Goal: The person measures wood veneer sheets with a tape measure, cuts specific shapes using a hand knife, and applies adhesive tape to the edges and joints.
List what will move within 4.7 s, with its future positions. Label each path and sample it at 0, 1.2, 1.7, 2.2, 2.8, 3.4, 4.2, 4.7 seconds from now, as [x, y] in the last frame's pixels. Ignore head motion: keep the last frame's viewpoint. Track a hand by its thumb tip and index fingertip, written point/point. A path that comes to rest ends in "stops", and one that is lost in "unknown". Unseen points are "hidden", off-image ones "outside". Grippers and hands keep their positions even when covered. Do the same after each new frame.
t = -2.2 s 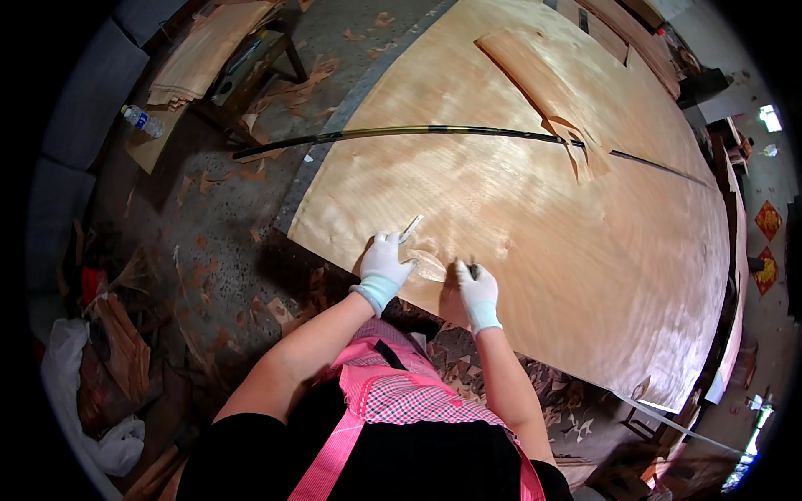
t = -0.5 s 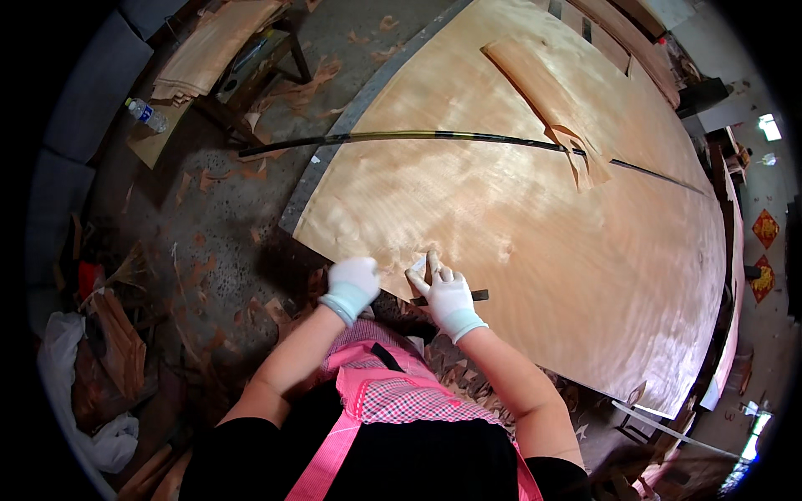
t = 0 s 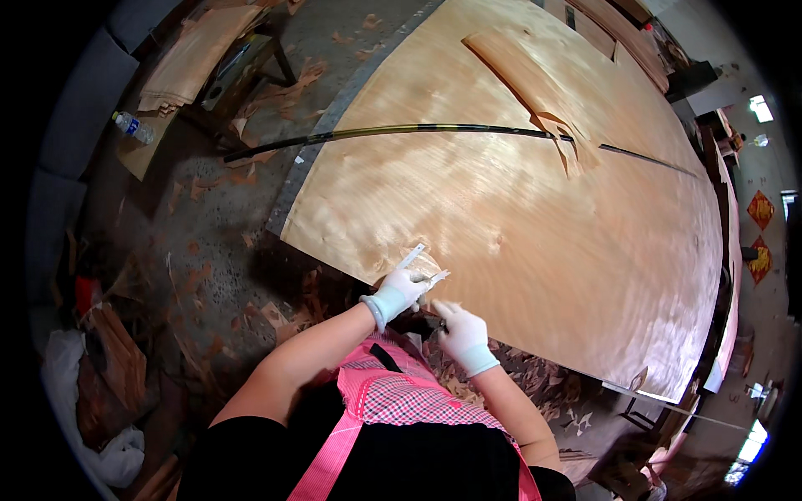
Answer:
dark hand knife: [444, 326] [461, 318] hidden hidden hidden hidden [464, 327] hidden
left hand: [433, 283]/[432, 284] [319, 230]/[306, 249] [353, 332]/[354, 325] [358, 353]/[375, 355] [399, 340]/[407, 334] [404, 318]/[399, 318] [454, 344]/[442, 327] [379, 318]/[379, 303]
right hand: [445, 329]/[435, 300] [457, 316]/[434, 282] [426, 333]/[421, 309] [461, 313]/[451, 315] [496, 319]/[483, 321] [506, 320]/[492, 322] [508, 322]/[495, 324] [509, 338]/[496, 339]

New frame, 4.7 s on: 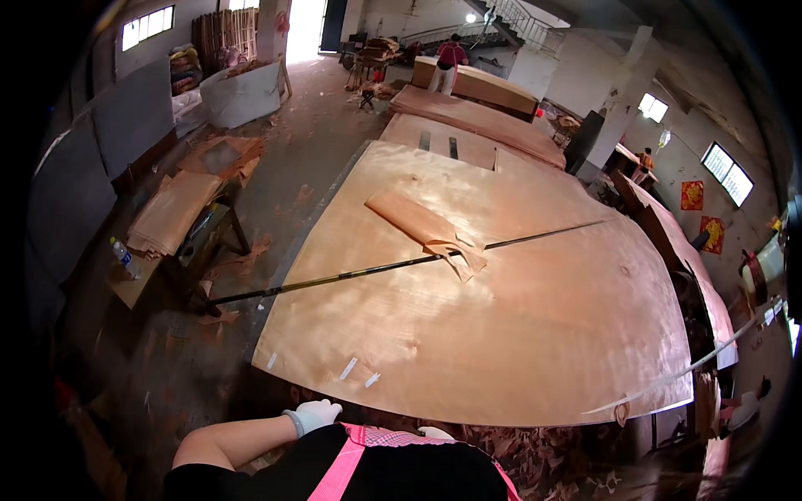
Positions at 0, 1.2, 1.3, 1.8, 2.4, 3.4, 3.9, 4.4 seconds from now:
large wood veneer sheet: [476, 294] [476, 294] [476, 294] [476, 294] [476, 294] [457, 304] [473, 297] [499, 289]
long black rod: [396, 264] [396, 264] [396, 264] [396, 264] [396, 264] [396, 264] [396, 264] [425, 260]
dark hand knife: hidden hidden hidden [420, 454] [463, 453] [443, 447] [459, 431] [498, 393]
left hand: [336, 424]/[335, 414] [343, 433]/[345, 428] [348, 439]/[350, 434] [357, 454]/[357, 452] [366, 425]/[367, 421] [344, 404]/[349, 378] [354, 350]/[353, 347] [352, 280]/[348, 266]
right hand: [450, 416]/[441, 422] [423, 445]/[423, 449] [417, 449]/[417, 453] [413, 461]/[413, 459] [451, 449]/[447, 451] [433, 438]/[425, 440] [452, 421]/[444, 423] [495, 382]/[488, 391]

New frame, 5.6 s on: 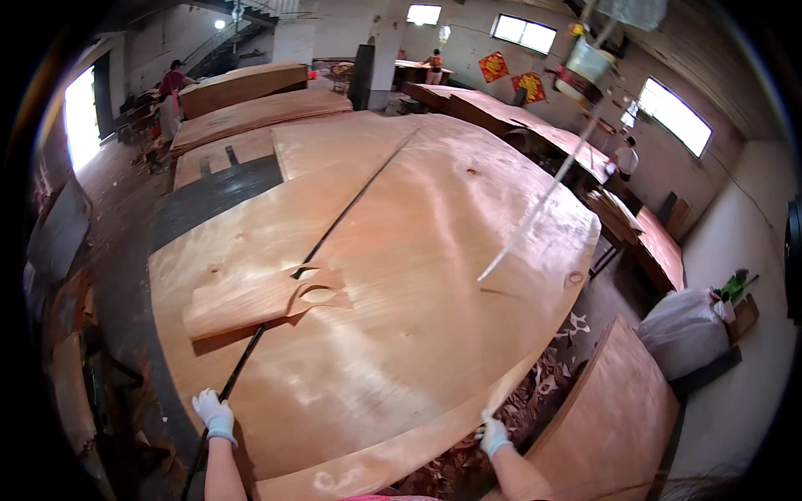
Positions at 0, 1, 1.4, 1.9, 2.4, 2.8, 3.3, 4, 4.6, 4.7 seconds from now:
large wood veneer sheet: [401, 301] [387, 304] [373, 290] [378, 288] [396, 291] [396, 291] [342, 306] [313, 323] [329, 307] [329, 307]
veneer piece with cutouts: [263, 304] [263, 304] [263, 304] [263, 304] [263, 304] [263, 304] [263, 304] [263, 304] [241, 372] [238, 365]
long black rod: [307, 261] [310, 290] [311, 296] [333, 299] [360, 307] [370, 317] [352, 332] [333, 337] stops
dark hand knife: hidden hidden hidden hidden hidden hidden hidden [368, 417] [356, 435] [354, 431]
left hand: [224, 404]/[215, 397] [226, 425]/[221, 418] [225, 426]/[221, 420] [234, 430]/[230, 422] [245, 429]/[239, 420] [262, 430]/[255, 422] [267, 428]/[259, 422] [243, 438]/[234, 434] [260, 382]/[254, 372] [255, 378]/[252, 374]
right hand: [481, 411]/[480, 417] [385, 387]/[381, 403] [381, 380]/[375, 397] [382, 383]/[378, 396] [413, 416]/[410, 429] [419, 432]/[423, 444] [410, 376]/[404, 394] [353, 413]/[359, 425] [339, 432]/[346, 439] [338, 427]/[343, 434]

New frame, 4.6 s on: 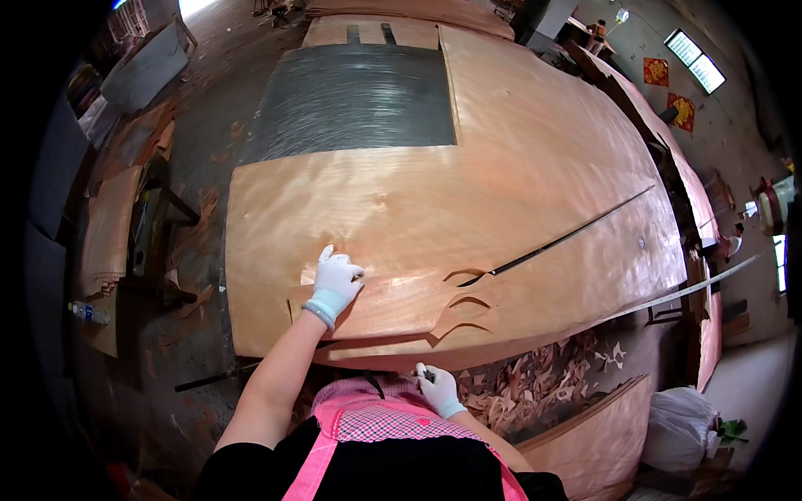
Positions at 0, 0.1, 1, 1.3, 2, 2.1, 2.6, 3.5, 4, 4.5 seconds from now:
veneer piece with cutouts: [395, 302] [395, 302] [411, 271] [412, 242] [399, 247] [391, 247] [384, 240] [309, 202] [298, 222] [272, 225]
long black rod: [482, 277] [482, 277] [482, 277] [461, 289] [486, 293] [487, 295] [482, 300] [344, 189] stops
dark hand knife: [429, 374] [430, 371] [419, 361] [428, 330] [446, 332] [449, 334] [454, 340] [424, 297] [404, 296] [398, 242]
left hand: [362, 285]/[359, 271] [359, 280]/[357, 274] [373, 246]/[375, 240] [380, 196]/[382, 190] [372, 299]/[364, 258] [357, 336]/[354, 292] [350, 283]/[353, 277] [259, 277]/[267, 254] [270, 289]/[274, 278] [229, 281]/[231, 261]
right hand: [416, 366]/[416, 373] [418, 361]/[416, 368] [416, 358]/[405, 344] [414, 329]/[404, 309] [432, 334]/[423, 320] [433, 338]/[424, 323] [443, 343]/[433, 327] [426, 298]/[414, 286] [404, 295]/[388, 280] [398, 241]/[386, 229]

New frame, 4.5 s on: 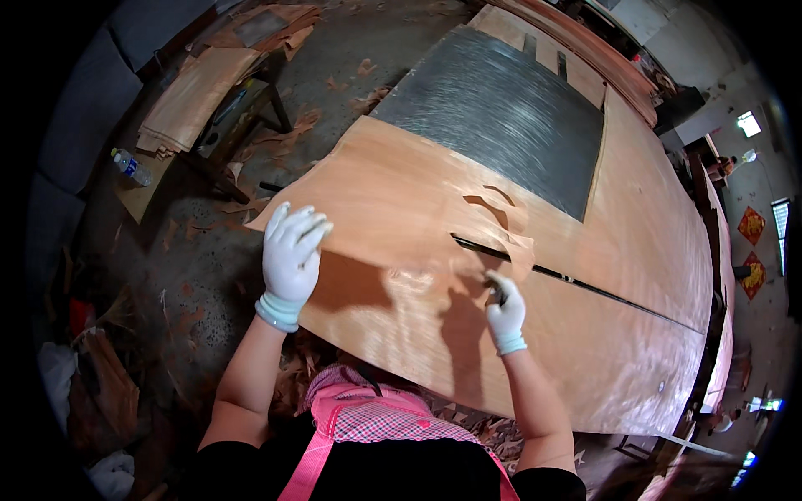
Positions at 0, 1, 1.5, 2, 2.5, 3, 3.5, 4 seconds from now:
veneer piece with cutouts: [388, 207] [386, 227] [388, 221] [383, 239] [372, 234] stops
dark hand knife: [496, 293] [489, 273] [494, 249] [468, 273] [468, 275] [414, 267] [474, 278] [451, 273]
left hand: [316, 246]/[332, 228] [335, 279]/[343, 271] [314, 258]/[330, 246] [342, 277]/[338, 258] [411, 268]/[402, 242] [397, 262]/[394, 237] [419, 268]/[394, 236] [419, 269]/[392, 236]
right hand: [496, 291]/[493, 274] [488, 275]/[487, 260] [491, 251]/[495, 232] [459, 277]/[465, 280] [458, 283]/[463, 266] [420, 287]/[424, 259] [493, 275]/[465, 268] [470, 290]/[450, 263]

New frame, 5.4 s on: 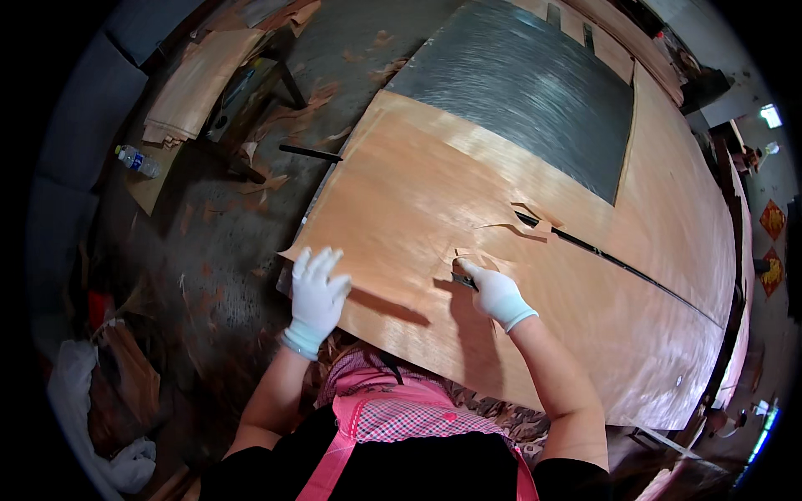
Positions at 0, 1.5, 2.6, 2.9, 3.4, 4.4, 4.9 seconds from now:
veneer piece with cutouts: [395, 219] [616, 264] [605, 285] stops
dark hand knife: [464, 279] [526, 368] [612, 434] [604, 448] [558, 361] [481, 277] [475, 277]
short white tape strip: hidden hidden hidden [603, 435] [538, 354] [446, 245] [436, 255]
long white tape ribbon: [683, 451] [683, 451] [694, 465] stops
left hand: [343, 284]/[344, 275] [588, 315]/[608, 301] [630, 431]/[638, 422] [648, 397]/[650, 379] [523, 367]/[523, 361] [441, 253]/[439, 259] [415, 285]/[414, 291]
right hand: [481, 286]/[462, 258] [528, 375]/[533, 351] [617, 421]/[609, 424] [604, 432]/[607, 426] [552, 360]/[554, 338] [469, 275]/[454, 253] [461, 275]/[433, 255]

